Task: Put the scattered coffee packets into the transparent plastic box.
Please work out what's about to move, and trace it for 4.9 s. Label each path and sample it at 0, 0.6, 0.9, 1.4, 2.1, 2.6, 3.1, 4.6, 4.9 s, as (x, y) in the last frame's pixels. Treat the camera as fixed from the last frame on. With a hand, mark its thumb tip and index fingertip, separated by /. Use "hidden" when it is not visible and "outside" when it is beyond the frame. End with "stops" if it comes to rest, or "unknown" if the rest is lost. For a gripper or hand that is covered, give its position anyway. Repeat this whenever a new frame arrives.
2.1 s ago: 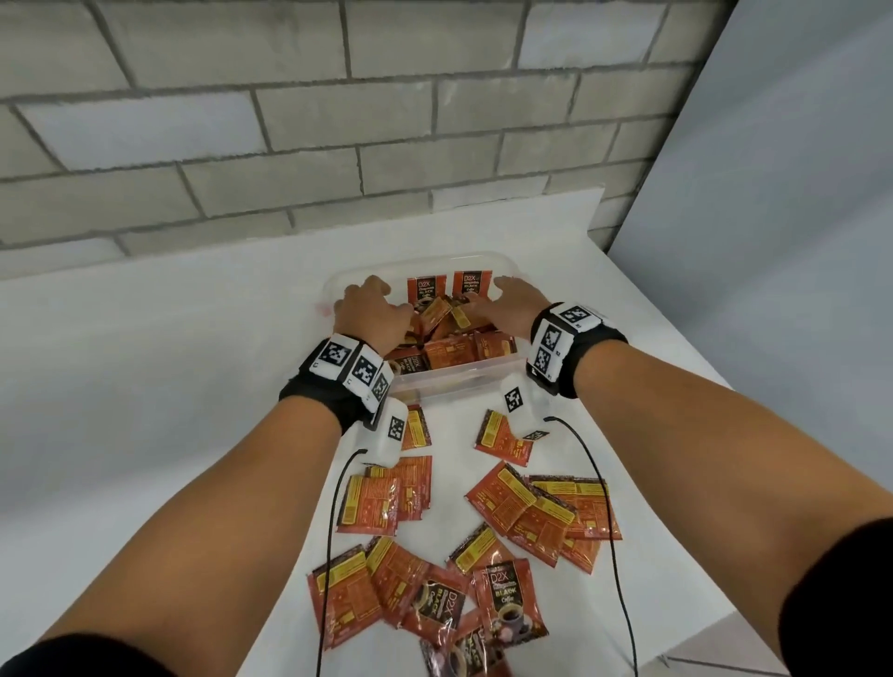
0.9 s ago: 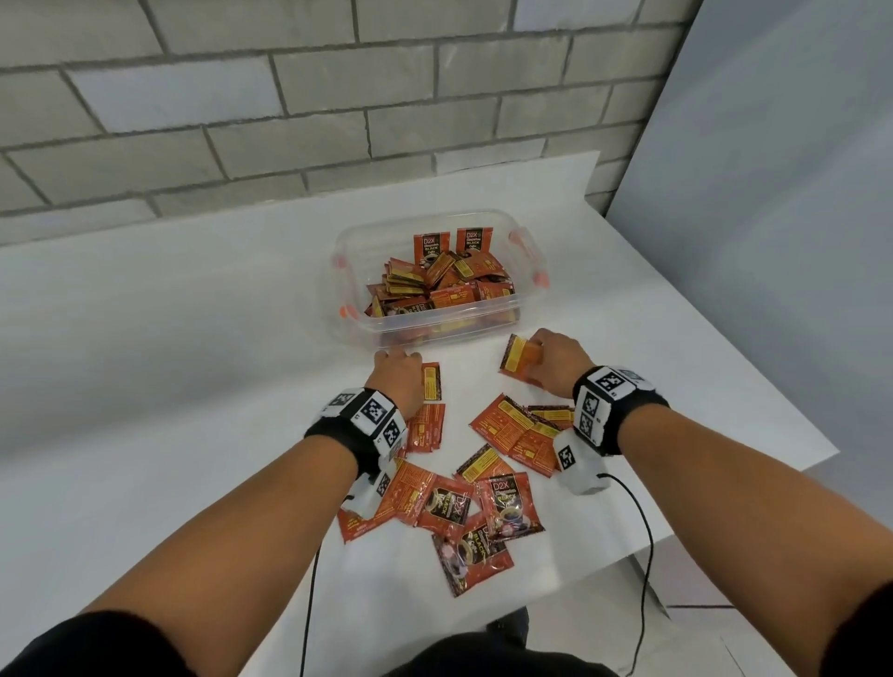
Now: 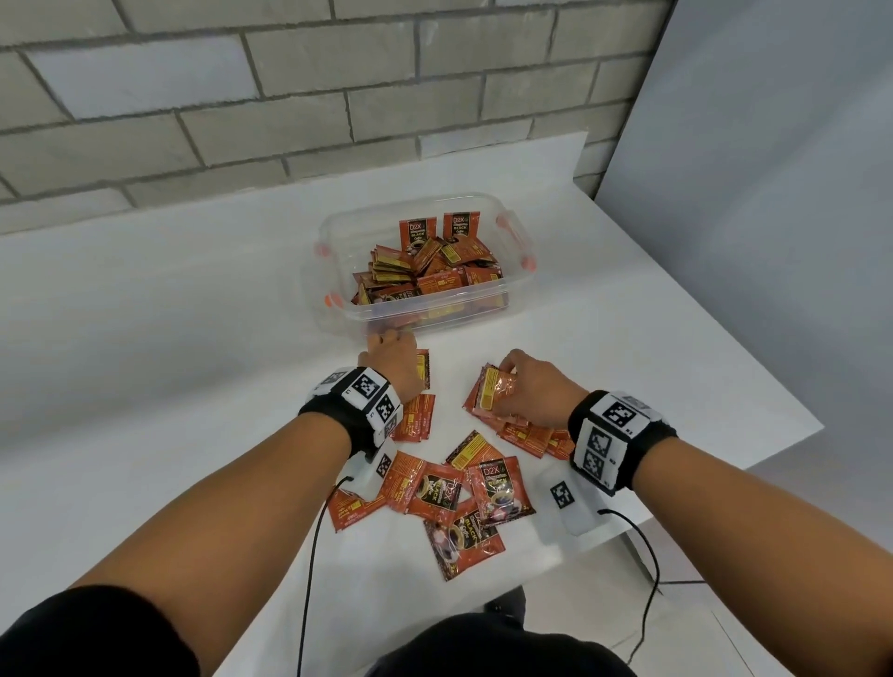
bunch of orange coffee packets: (417, 388) (414, 411) (407, 417) (403, 417) (405, 397) (400, 241) (411, 282) (398, 284) (398, 284)
bunch of orange coffee packets: (493, 394) (527, 419) (521, 417) (510, 409) (511, 400) (462, 240) (444, 266) (441, 277) (441, 277)
bunch of orange coffee packets: (377, 491) (377, 491) (377, 491) (377, 491) (377, 491) (377, 491) (377, 491) (374, 465) (368, 484)
bunch of orange coffee packets: (555, 442) (555, 442) (555, 442) (555, 442) (555, 442) (555, 442) (555, 442) (557, 425) (563, 425)
left hand: (416, 380)/(408, 335) (427, 411)/(435, 377) (415, 426)/(416, 394) (401, 428)/(419, 385) (404, 404)/(409, 383) (399, 237)/(384, 210) (423, 260)/(389, 232) (401, 429)/(386, 395) (370, 502)/(372, 442)
right hand: (490, 407)/(499, 373) (524, 430)/(539, 405) (516, 426)/(536, 394) (507, 422)/(522, 390) (508, 410)/(517, 389) (470, 250)/(475, 227) (451, 262)/(460, 243) (573, 393)/(573, 389) (565, 437)/(580, 391)

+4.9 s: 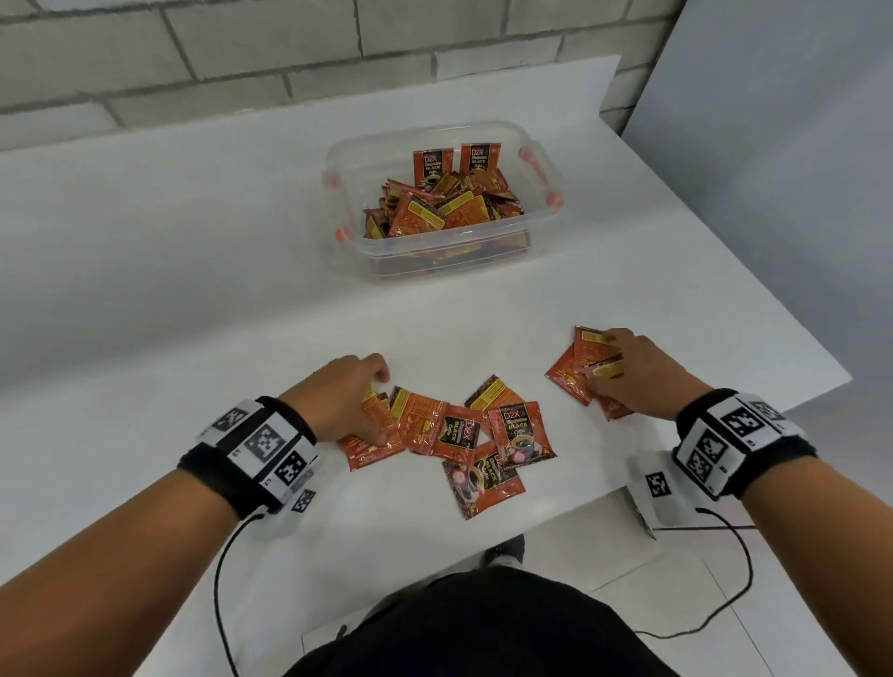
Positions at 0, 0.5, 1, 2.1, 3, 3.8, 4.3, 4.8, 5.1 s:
bunch of orange coffee packets: (382, 427) (397, 405) (418, 379) (383, 154) (403, 194) stops
bunch of orange coffee packets: (589, 368) (586, 360) (585, 369) (483, 158) hidden hidden hidden hidden hidden
pair of orange coffee packets: (472, 461) (472, 461) (472, 461) (472, 461) (472, 461) (463, 430) (480, 471) (483, 448) (456, 311)
pair of orange coffee packets: (512, 424) (512, 424) (512, 424) (512, 424) (512, 424) (518, 394) (506, 381) (540, 331) (542, 275)
left hand: (387, 442)/(388, 385) (398, 415)/(393, 361) (421, 401)/(440, 346) (392, 157)/(375, 144) (471, 271)/(462, 258) (462, 404)/(452, 375) (485, 472)/(516, 421) (486, 438)/(487, 411) (456, 304)/(450, 302)
right hand: (586, 383)/(603, 337) (582, 378)/(601, 315) (574, 382)/(596, 339) (493, 166)/(494, 138) (489, 261)/(491, 250) (524, 403)/(507, 361) (507, 394)/(485, 342) (541, 337)/(540, 314) (549, 270)/(544, 266)

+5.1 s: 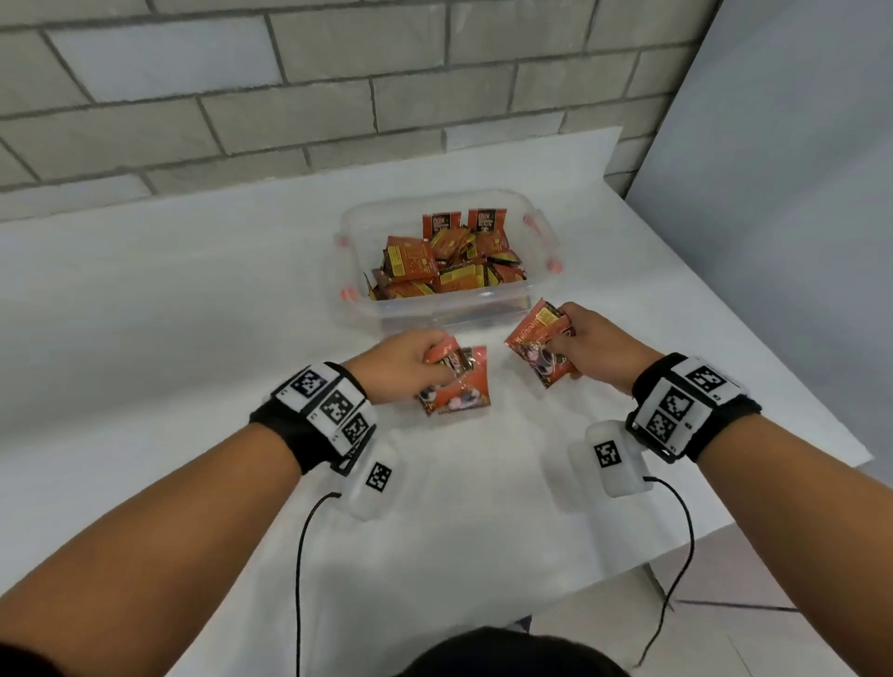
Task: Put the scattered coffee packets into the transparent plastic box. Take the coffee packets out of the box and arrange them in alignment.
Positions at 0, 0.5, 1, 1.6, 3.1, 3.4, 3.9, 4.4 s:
transparent plastic box: (446, 261) (446, 261) (446, 258) (477, 356) (499, 423) stops
pair of orange coffee packets: (455, 377) (410, 257) (408, 271) (408, 271) (408, 271) hidden hidden hidden
pair of orange coffee packets: (541, 342) (454, 246) (454, 263) (454, 263) (454, 263) hidden hidden hidden
pile of orange coffee packets: (448, 268) (448, 268) (448, 268) (448, 268) (489, 432) (482, 431) stops
left hand: (455, 371)/(449, 368) (392, 251)/(385, 245) (359, 244)/(338, 226) (378, 343)/(369, 313) (385, 401)/(374, 368) stops
right hand: (548, 337)/(544, 333) (468, 247)/(472, 229) (492, 217)/(501, 217) (548, 321)/(552, 300) (553, 459)/(542, 423) (527, 421)/(535, 419) (491, 375)/(501, 407) (529, 374)/(558, 389)

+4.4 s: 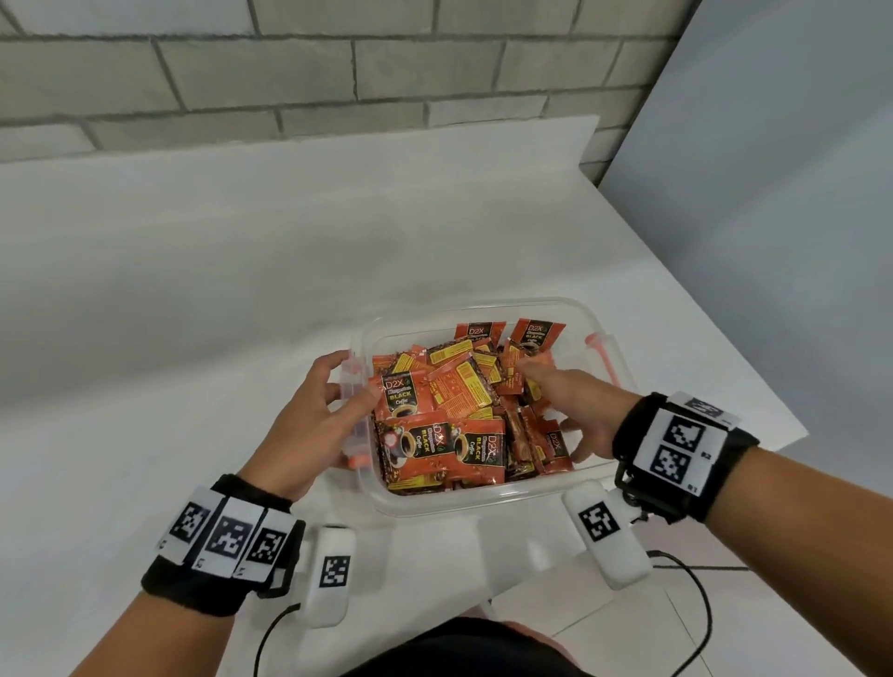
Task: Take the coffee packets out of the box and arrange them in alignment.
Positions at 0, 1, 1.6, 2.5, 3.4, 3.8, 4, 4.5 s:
pile of orange coffee packets: (463, 416) (455, 415) (454, 413) (459, 415) (449, 412) (447, 411) (447, 413) (436, 412)
left hand: (378, 382)/(357, 351) (383, 380)/(348, 330) (383, 378)/(350, 328) (384, 375)/(358, 326) (381, 377)/(351, 330) stops
right hand: (517, 357)/(540, 373) (521, 337)/(530, 362) (502, 367)/(505, 374) (542, 437)/(553, 415) (502, 389)/(496, 406) (482, 327)/(495, 347) (500, 350)/(523, 378) (431, 337)/(452, 382)

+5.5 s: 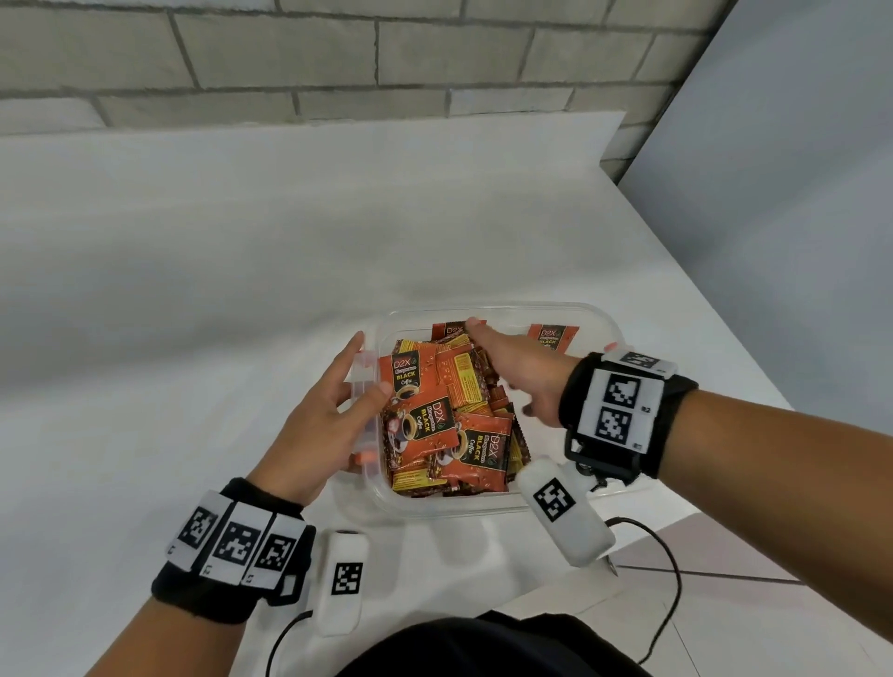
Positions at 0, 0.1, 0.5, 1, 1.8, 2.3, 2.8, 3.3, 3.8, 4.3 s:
orange and black coffee packet: (553, 338) (531, 347) (507, 355) (515, 359) (527, 366) (509, 335) (459, 333) (477, 331) stops
right hand: (471, 314)/(491, 345) (523, 322)/(537, 340) (504, 363)/(512, 359) (510, 394)/(501, 368) (537, 362)/(543, 358) (520, 339)/(535, 351) (483, 337)/(472, 347) (440, 322)/(449, 378) (482, 324)/(509, 349) (450, 330)/(466, 369)

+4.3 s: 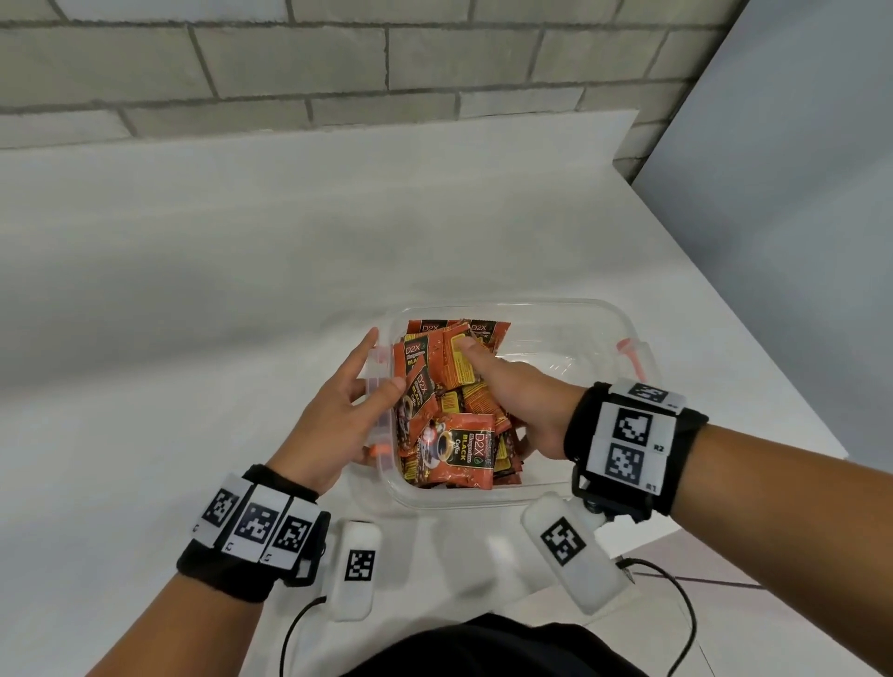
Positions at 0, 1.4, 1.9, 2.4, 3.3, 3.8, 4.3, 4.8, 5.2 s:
pile of orange coffee packets: (453, 408) (462, 428) stops
stack of orange coffee packets: hidden (427, 372) (456, 316) (449, 397) (484, 367) (569, 303) (562, 295) (553, 302) (569, 316)
left hand: (406, 374)/(375, 322) (399, 373)/(371, 323) (399, 373)/(371, 324) (398, 373)/(370, 324) (374, 351)/(353, 316) (609, 305)/(600, 297) (584, 289)/(589, 282) (589, 328)/(591, 304) (601, 330)/(593, 301)
right hand: (456, 329)/(473, 368) (414, 404)/(428, 334) (455, 345)/(445, 327) (458, 425)/(457, 410) (481, 388)/(465, 363) (570, 329)/(545, 286) (589, 312)/(596, 312) (623, 304)/(635, 247) (596, 331)/(592, 305)

